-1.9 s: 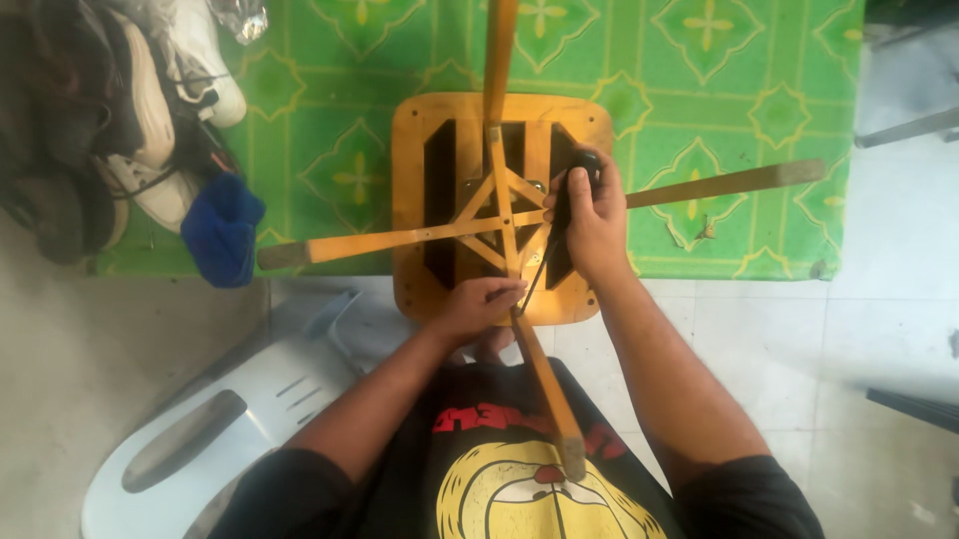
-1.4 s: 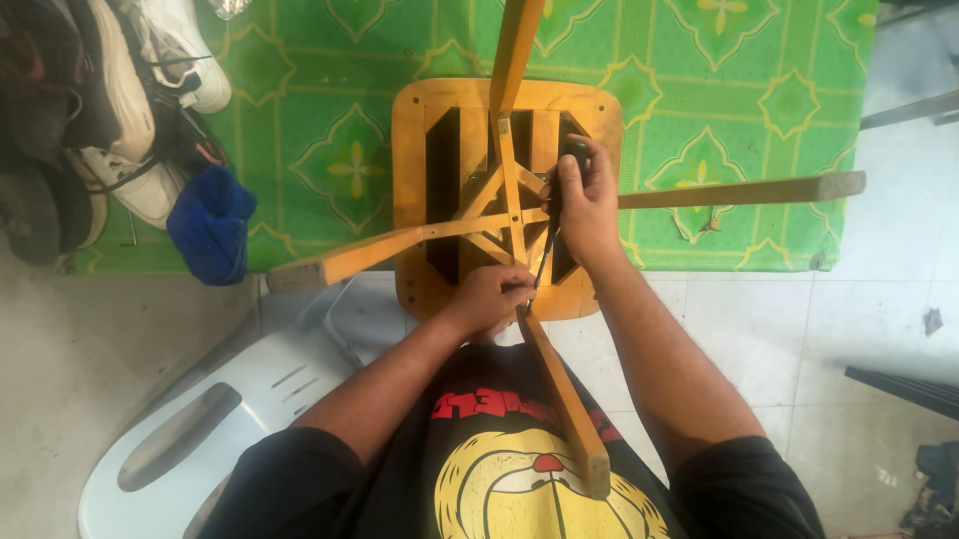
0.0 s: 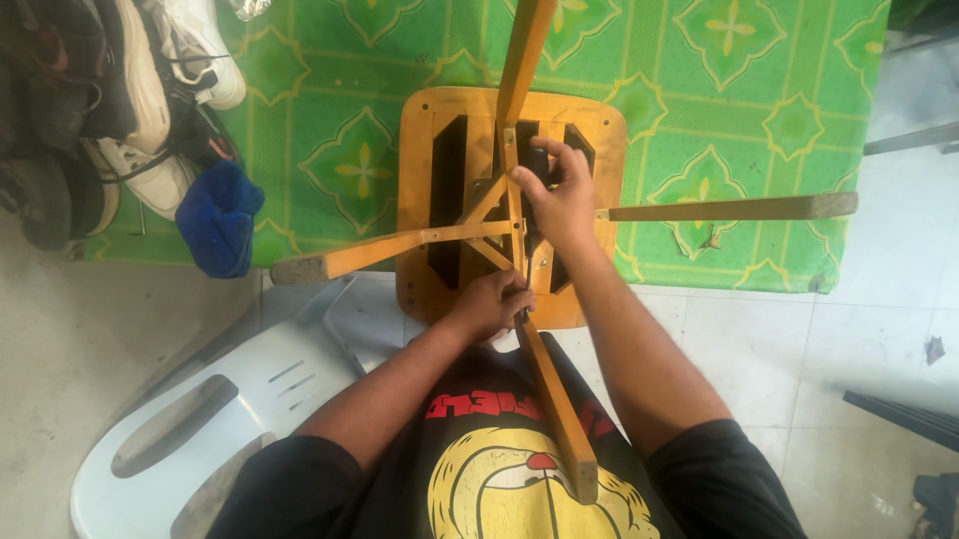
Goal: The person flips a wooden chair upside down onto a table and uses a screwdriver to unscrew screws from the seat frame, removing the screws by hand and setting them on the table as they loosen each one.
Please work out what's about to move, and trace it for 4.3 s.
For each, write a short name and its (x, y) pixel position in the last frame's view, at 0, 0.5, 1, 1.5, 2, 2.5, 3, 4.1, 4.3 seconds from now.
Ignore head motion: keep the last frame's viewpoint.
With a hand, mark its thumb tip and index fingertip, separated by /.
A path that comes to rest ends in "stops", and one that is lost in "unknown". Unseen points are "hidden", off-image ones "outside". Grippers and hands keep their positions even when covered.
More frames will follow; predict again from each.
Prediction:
left hand: (531, 297)/(525, 301) (532, 291)/(537, 281) (533, 284)/(528, 290) (529, 276)/(538, 263) (538, 275)/(529, 276) (533, 274)/(540, 262) (537, 278)/(535, 273) (538, 273)/(530, 277) (539, 276)/(527, 277)

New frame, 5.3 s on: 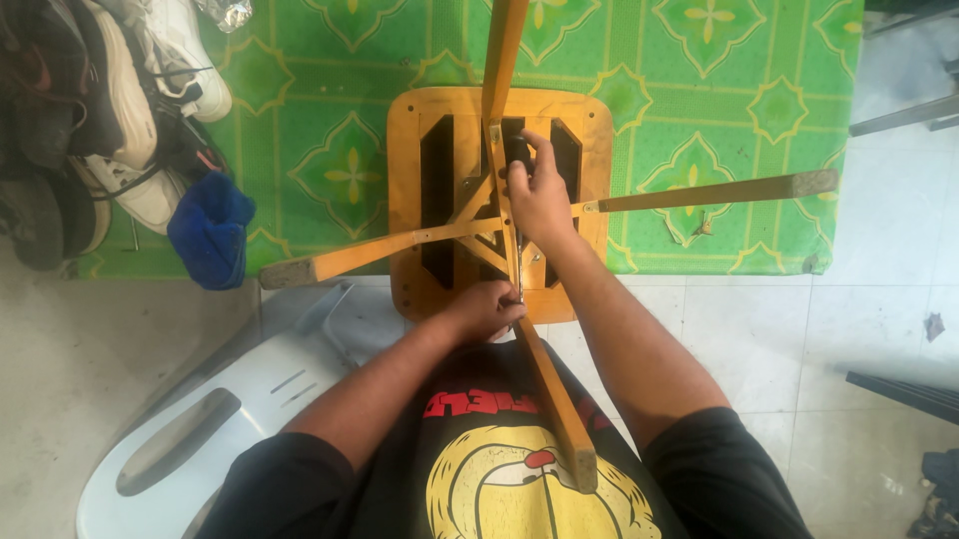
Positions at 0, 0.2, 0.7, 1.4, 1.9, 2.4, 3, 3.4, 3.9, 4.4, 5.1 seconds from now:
black-handled screwdriver: (518, 207) (520, 209) (550, 176) (614, 293) (679, 297) (686, 278) (617, 306) (520, 305) (563, 309) (676, 281) (687, 288)
small brass screw: hidden hidden (513, 286) (568, 277) (669, 265) (688, 239) (665, 236) (665, 236) (665, 236) (665, 236) hidden
small brass screw: hidden hidden hidden hidden hidden (516, 310) (492, 311) (481, 302) (534, 290) (658, 269) (657, 249)
left hand: (525, 310)/(520, 309) (526, 307)/(517, 303) (517, 290)/(516, 289) (574, 273)/(574, 279) (592, 281)/(596, 273) (510, 296)/(514, 287) (471, 319)/(495, 318) (470, 309)/(475, 307) (531, 290)/(537, 281) (569, 301)/(575, 288) (524, 292)/(530, 278)
right hand: (513, 164)/(525, 132) (507, 161)/(524, 126) (527, 180)/(541, 149) (590, 284)/(601, 274) (682, 268)/(696, 265) (697, 245)/(710, 248) (594, 294)/(603, 281) (499, 312)/(507, 292) (545, 308)/(553, 298) (663, 272)/(672, 279) (667, 266)/(680, 260)

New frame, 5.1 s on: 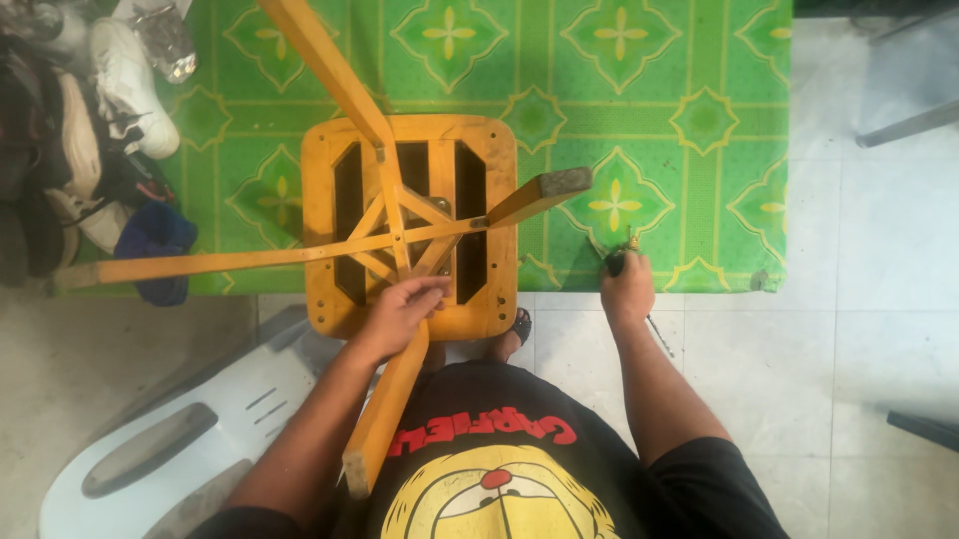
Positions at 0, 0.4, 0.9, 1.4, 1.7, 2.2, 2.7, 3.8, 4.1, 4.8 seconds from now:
black-handled screwdriver: (629, 287) (621, 280) (544, 271) (555, 305) (493, 315) (400, 341) (333, 291) (332, 293) (300, 308) (335, 309)
wooden swivel chair: (403, 234) (403, 234) (406, 226) (400, 214) (388, 213) (344, 232) (281, 233) stops
left hand: (437, 294)/(447, 281) (401, 285)/(410, 276) (418, 382)/(404, 331) (342, 330)/(335, 301) (293, 279)/(291, 266) (257, 230)/(249, 218) (371, 304)/(381, 293) (378, 309)/(388, 299) stops
right hand: (608, 266)/(620, 259) (606, 271)/(619, 268) (529, 247)/(560, 208) (540, 287)/(539, 269) (468, 327)/(470, 318) (377, 354)/(384, 341) (323, 291)/(338, 272) (320, 295)/(322, 282) (303, 324)/(301, 295) (321, 312)/(335, 308)

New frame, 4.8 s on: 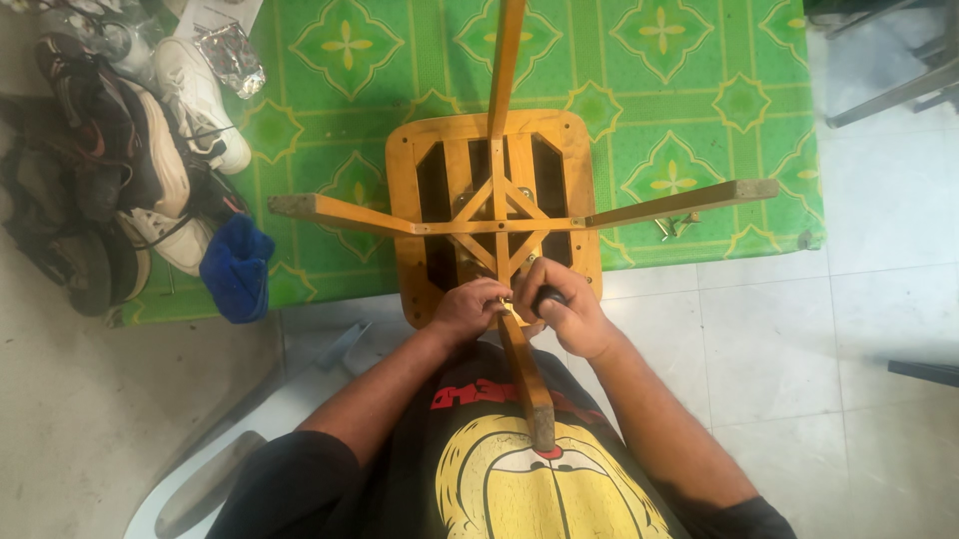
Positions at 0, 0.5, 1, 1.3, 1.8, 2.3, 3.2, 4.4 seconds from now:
black-handled screwdriver: (542, 299) (525, 314) (531, 299) (533, 290) (534, 285) (528, 296) (535, 287) (537, 279)
right hand: (535, 302)/(534, 299) (524, 328)/(520, 303) (510, 324)/(518, 286) (534, 305)/(528, 277) (520, 306)/(526, 259) (529, 315)/(519, 278) (527, 308)/(527, 264) (544, 295)/(536, 261)

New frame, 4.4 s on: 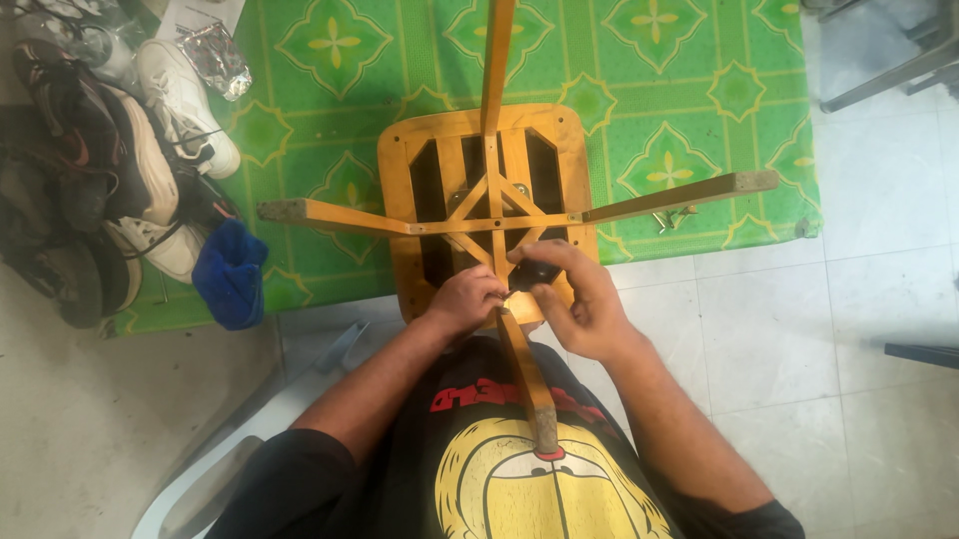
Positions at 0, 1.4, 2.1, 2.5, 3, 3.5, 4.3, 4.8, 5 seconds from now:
black-handled screwdriver: (530, 273) (534, 259) (549, 276) (566, 294) (659, 289) (683, 269) (559, 236) (548, 218) (548, 215)
small brass screw: (502, 296) (505, 293) (518, 276) (539, 292) (661, 253) (687, 225) hidden hidden hidden
left hand: (500, 300)/(503, 294) (506, 299)/(503, 290) (512, 281)/(519, 268) (536, 297)/(540, 279) (561, 283)/(563, 273) (512, 290)/(514, 281) (519, 305)/(526, 294) (534, 291)/(538, 283) (535, 290)/(539, 284)
right hand: (538, 288)/(529, 254) (531, 276)/(533, 231) (532, 281)/(533, 247) (547, 299)/(547, 291) (657, 254)/(658, 258) (683, 228)/(688, 230) (569, 187)/(556, 173) (562, 161)/(553, 155) (559, 159)/(550, 153)

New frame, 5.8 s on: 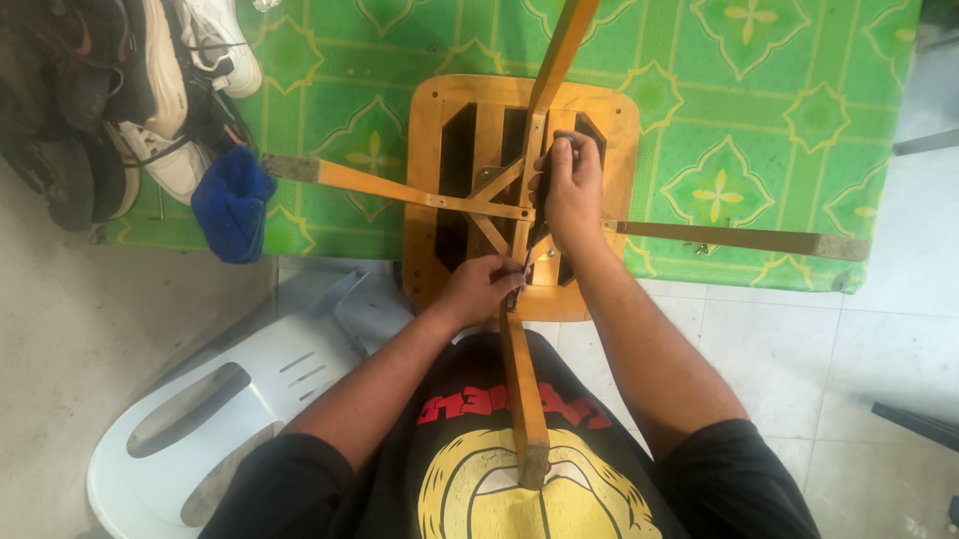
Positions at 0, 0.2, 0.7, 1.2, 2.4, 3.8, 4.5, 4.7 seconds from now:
black-handled screwdriver: (541, 202) (542, 201) (535, 205) (528, 201) (524, 206) stops
right hand: (562, 142)/(557, 136) (561, 142)/(561, 133) (532, 147)/(547, 130) (535, 151)/(536, 128) (515, 162)/(544, 120) (507, 166)/(535, 124) (522, 160)/(531, 122) (507, 168)/(532, 127)

